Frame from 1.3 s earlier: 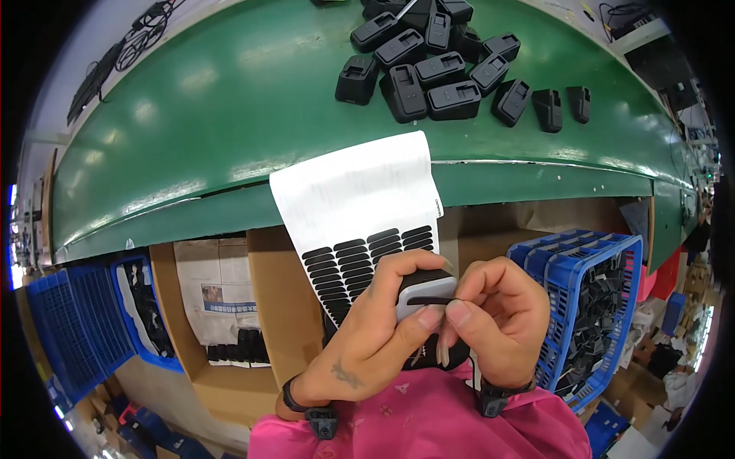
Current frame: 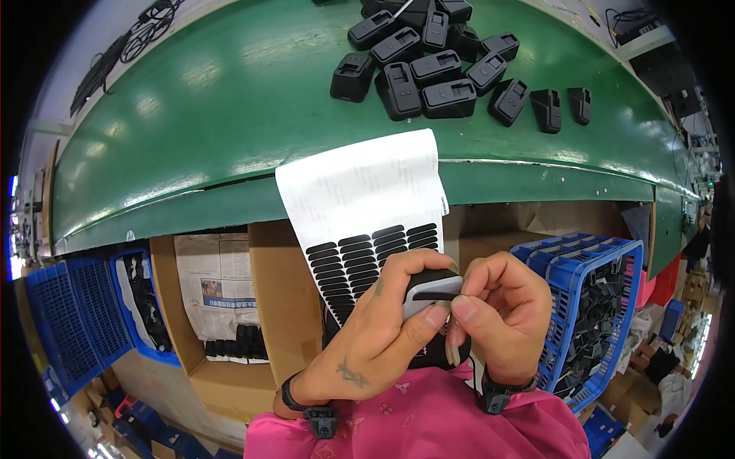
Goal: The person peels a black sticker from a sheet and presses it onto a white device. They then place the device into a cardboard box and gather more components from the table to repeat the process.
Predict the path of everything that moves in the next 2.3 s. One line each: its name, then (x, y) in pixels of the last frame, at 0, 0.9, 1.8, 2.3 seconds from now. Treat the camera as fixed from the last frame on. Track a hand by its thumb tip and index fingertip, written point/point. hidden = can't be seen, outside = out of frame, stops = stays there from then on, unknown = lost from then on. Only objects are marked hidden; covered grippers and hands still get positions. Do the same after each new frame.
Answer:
black device with silver-grey base: (432, 294) (436, 293) (421, 283) (369, 327)
black oblong sticker: (434, 296) (438, 295) (420, 261) hidden
left hand: (444, 309)/(439, 260) (451, 308)/(440, 260) (435, 279)/(426, 238) (373, 348)/(370, 299)
right hand: (462, 303)/(466, 292) (462, 298)/(465, 288) (446, 300)/(438, 298) (409, 325)/(408, 301)

